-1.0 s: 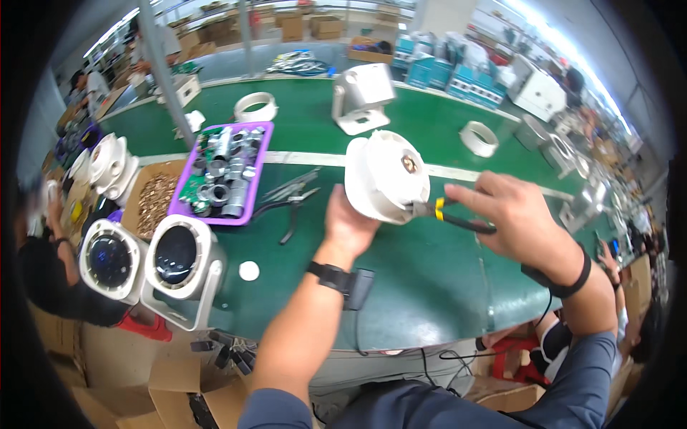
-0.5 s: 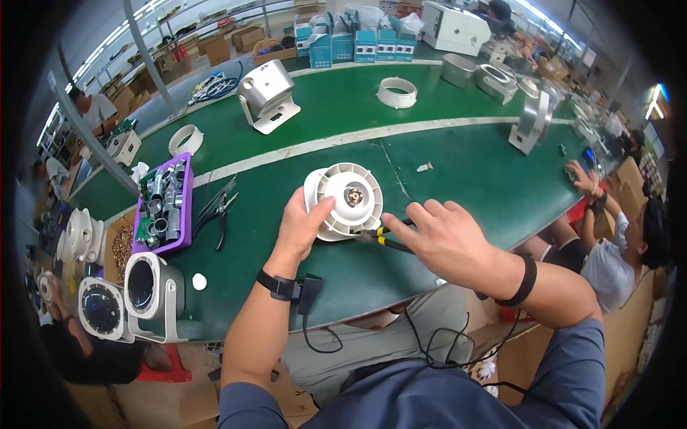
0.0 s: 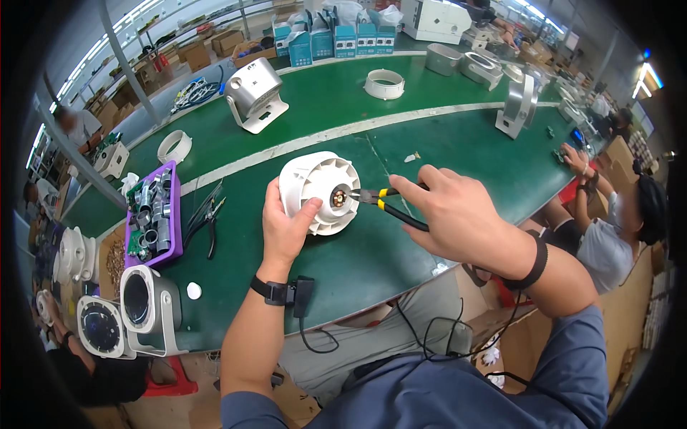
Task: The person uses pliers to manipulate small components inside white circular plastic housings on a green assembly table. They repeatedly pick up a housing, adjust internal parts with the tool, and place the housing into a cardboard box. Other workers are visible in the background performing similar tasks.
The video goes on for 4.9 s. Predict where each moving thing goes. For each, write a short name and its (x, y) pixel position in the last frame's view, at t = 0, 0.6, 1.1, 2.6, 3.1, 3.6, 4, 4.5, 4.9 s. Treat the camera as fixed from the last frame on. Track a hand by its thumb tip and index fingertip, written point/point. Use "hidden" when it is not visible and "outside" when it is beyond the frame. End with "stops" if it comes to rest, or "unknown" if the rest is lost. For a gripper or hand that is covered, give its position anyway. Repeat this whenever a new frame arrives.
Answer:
white circular plastic housing: (320, 193) (316, 196) (312, 195) (337, 212) (343, 214) (352, 226) (401, 231) (544, 340) hidden
black and yellow pliers: (386, 201) (362, 194) (353, 196) (499, 181) (496, 164) (385, 171) (433, 190) (561, 309) (461, 228)
small round green circuit module with wire: (339, 197) (333, 201) (331, 200) (477, 175) (464, 186) stops
left hand: (315, 197)/(297, 176) (305, 193)/(291, 175) (302, 190)/(288, 179) (304, 199)/(315, 190) (313, 200)/(320, 189) (325, 210)/(332, 194) (315, 199)/(327, 190) (298, 192)/(315, 189) (303, 197)/(314, 193)
right hand: (416, 224)/(403, 180) (399, 205)/(386, 178) (390, 213)/(368, 175) (515, 208)/(514, 169) (489, 197)/(485, 178) (372, 215)/(381, 189) (422, 236)/(432, 191) (562, 334)/(569, 309) (480, 245)/(474, 221)

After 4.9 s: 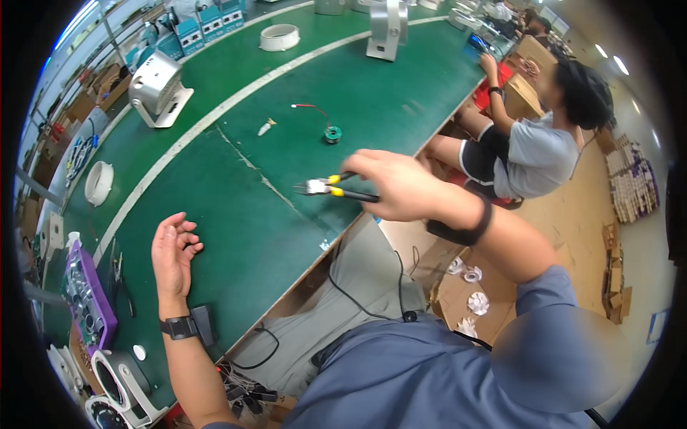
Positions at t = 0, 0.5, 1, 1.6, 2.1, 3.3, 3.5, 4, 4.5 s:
black and yellow pliers: (337, 187) (358, 80) (201, 148) (213, 136) (210, 139) (209, 141) (188, 155) (191, 148) (192, 147)
white work glove: (64, 244) (64, 244) (64, 244) (64, 244) (64, 244) (64, 244) (73, 235) (83, 224) (90, 217)
left hand: (169, 225)/(182, 214) (182, 219)/(192, 211) (161, 216)/(182, 204) (192, 219)/(199, 220) (182, 227)/(190, 222) (149, 199)/(141, 191) (112, 201)/(95, 190) (94, 223)/(86, 210) (91, 224)/(89, 219)
right hand: (369, 197)/(349, 173) (365, 100)/(367, 82) (209, 171)/(214, 149) (220, 155)/(215, 148) (219, 163)/(212, 151) (216, 162)/(211, 152) (205, 171)/(201, 157) (197, 172)/(192, 160) (197, 171)/(192, 161)

